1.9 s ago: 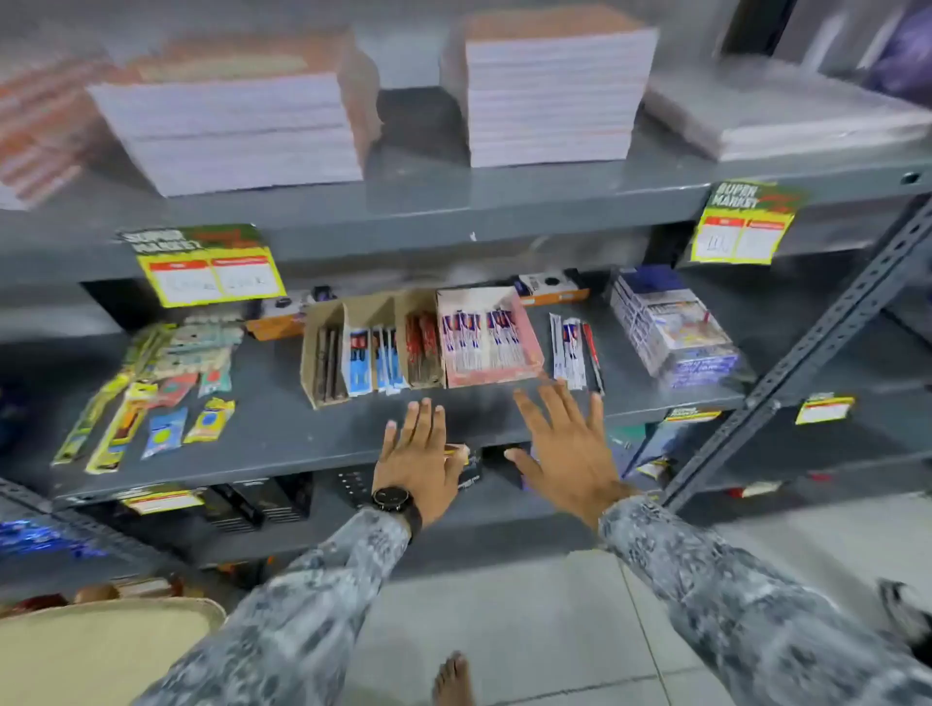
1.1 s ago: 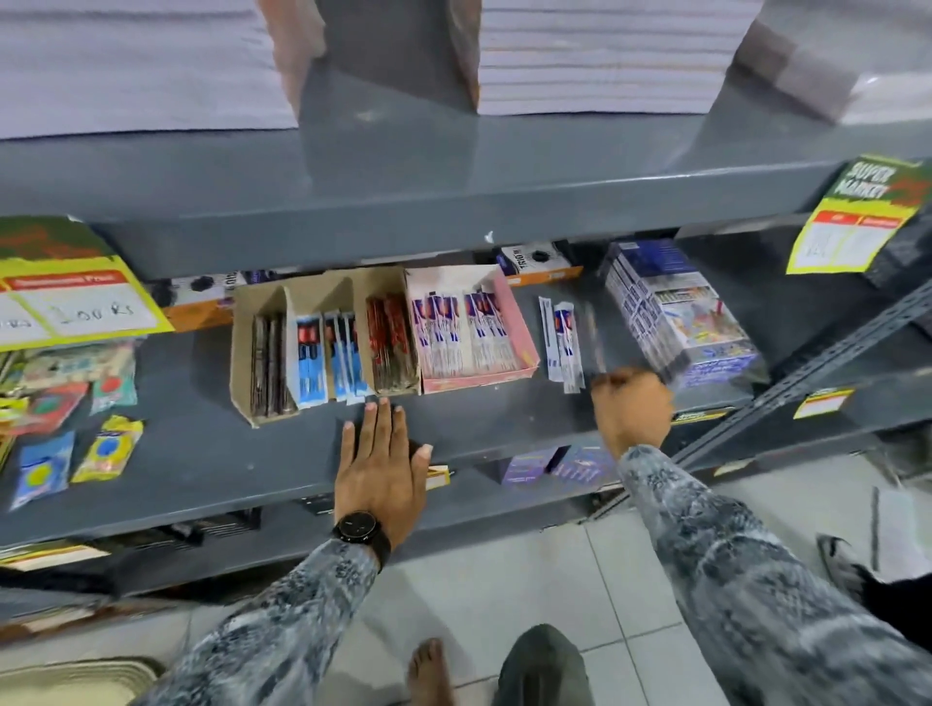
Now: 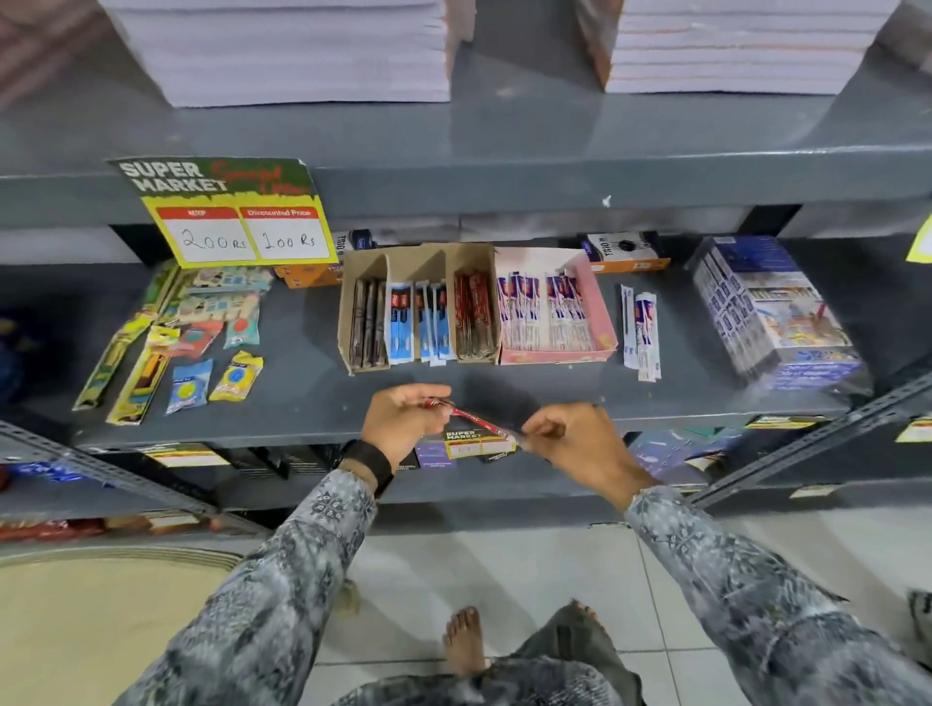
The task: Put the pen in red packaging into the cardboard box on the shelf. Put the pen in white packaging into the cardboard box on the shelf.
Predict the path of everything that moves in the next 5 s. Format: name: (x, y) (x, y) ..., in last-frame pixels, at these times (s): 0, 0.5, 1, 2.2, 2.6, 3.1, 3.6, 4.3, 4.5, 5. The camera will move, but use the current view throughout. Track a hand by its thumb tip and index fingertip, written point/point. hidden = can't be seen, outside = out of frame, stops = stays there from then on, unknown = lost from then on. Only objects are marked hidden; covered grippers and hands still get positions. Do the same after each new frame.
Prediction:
pen in red packaging: (481, 422) (491, 371) (472, 339) (471, 360) (480, 316) (485, 312) (485, 312) hidden hidden hidden
pen in white packaging: (648, 336) (648, 336) (648, 336) (648, 336) (648, 336) (648, 336) (648, 331) (508, 379) (494, 380) (537, 316)
left hand: (449, 417)/(451, 394) (433, 414)/(435, 388) (432, 423)/(433, 393) (432, 421)/(434, 392) (433, 420)/(434, 390) (430, 441)/(434, 400) (435, 420)/(432, 388) (454, 370)/(471, 387) (466, 378)/(471, 389) (452, 420)/(429, 382)
right hand: (526, 444)/(523, 437) (508, 418)/(502, 413) (484, 373)/(476, 370) (485, 403)/(495, 392) (482, 355)/(485, 339) (496, 386)/(483, 364) (652, 353)/(664, 366) (558, 387)/(550, 371) (539, 386)/(542, 374) (558, 334)/(555, 333)

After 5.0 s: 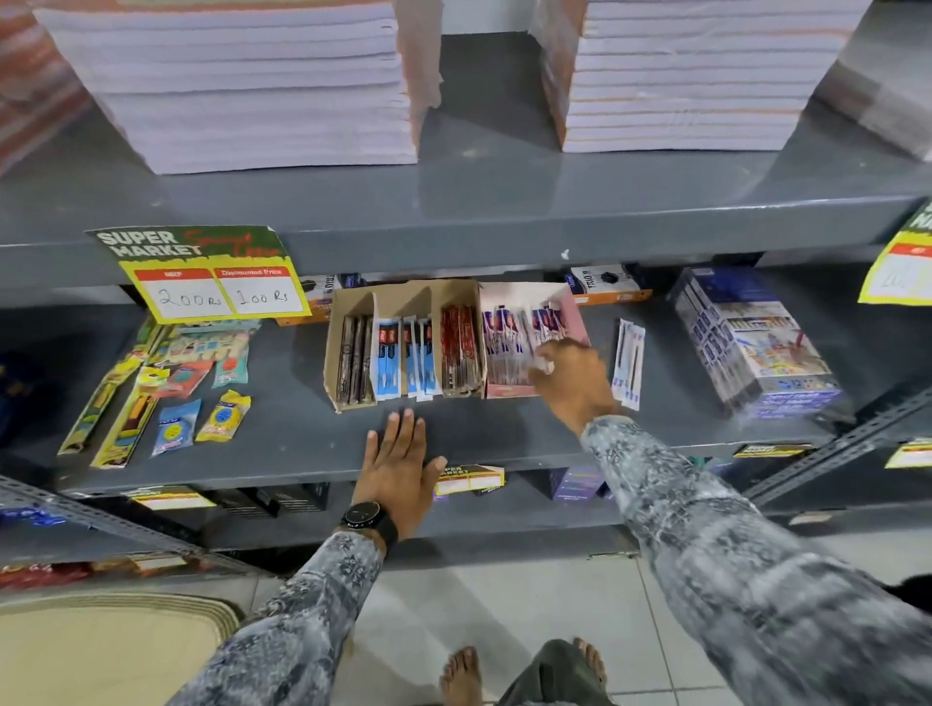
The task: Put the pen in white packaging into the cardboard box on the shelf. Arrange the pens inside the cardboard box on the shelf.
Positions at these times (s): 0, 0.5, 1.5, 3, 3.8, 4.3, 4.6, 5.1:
pen in blue and white packaging: (633, 365) (630, 360) (466, 428) hidden hidden hidden hidden hidden
pen in white packaging: (622, 358) (622, 358) (622, 358) (613, 367) (474, 377) (428, 434) (534, 322) (542, 331)
left hand: (438, 457)/(416, 418) (439, 458)/(419, 418) (423, 435)/(427, 423) (386, 452)/(376, 425) (388, 420)/(390, 422) (395, 418)/(398, 423) (411, 449)/(394, 415) (458, 405)/(456, 371)
right hand: (542, 369)/(539, 367) (620, 393)/(637, 398) (518, 431)/(511, 418) (612, 407)/(609, 406) (522, 386)/(512, 382) (479, 439)/(476, 434) (542, 362)/(543, 357) (553, 348)/(559, 342)

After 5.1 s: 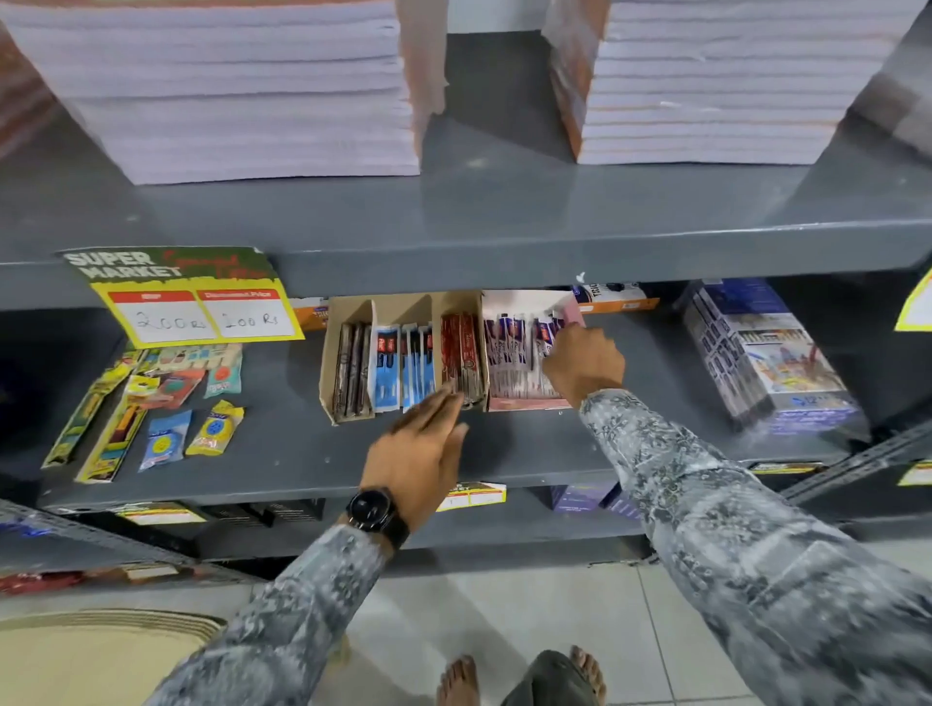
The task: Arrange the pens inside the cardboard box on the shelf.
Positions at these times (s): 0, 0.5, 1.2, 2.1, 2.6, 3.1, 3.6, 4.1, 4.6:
left hand: (459, 423)/(457, 386) (500, 387)/(485, 340) (497, 390)/(486, 341) (442, 376)/(424, 334) (404, 396)/(387, 347) (371, 387)/(351, 347) (355, 386)/(334, 349) (355, 389)/(335, 353) (359, 389)/(341, 354)
right hand: (558, 361)/(563, 355) (541, 359)/(542, 362) (512, 383)/(526, 343) (464, 344)/(463, 305) (469, 410)/(474, 383) (448, 366)/(431, 334) (394, 383)/(381, 373) (404, 398)/(394, 365) (392, 410)/(389, 356)

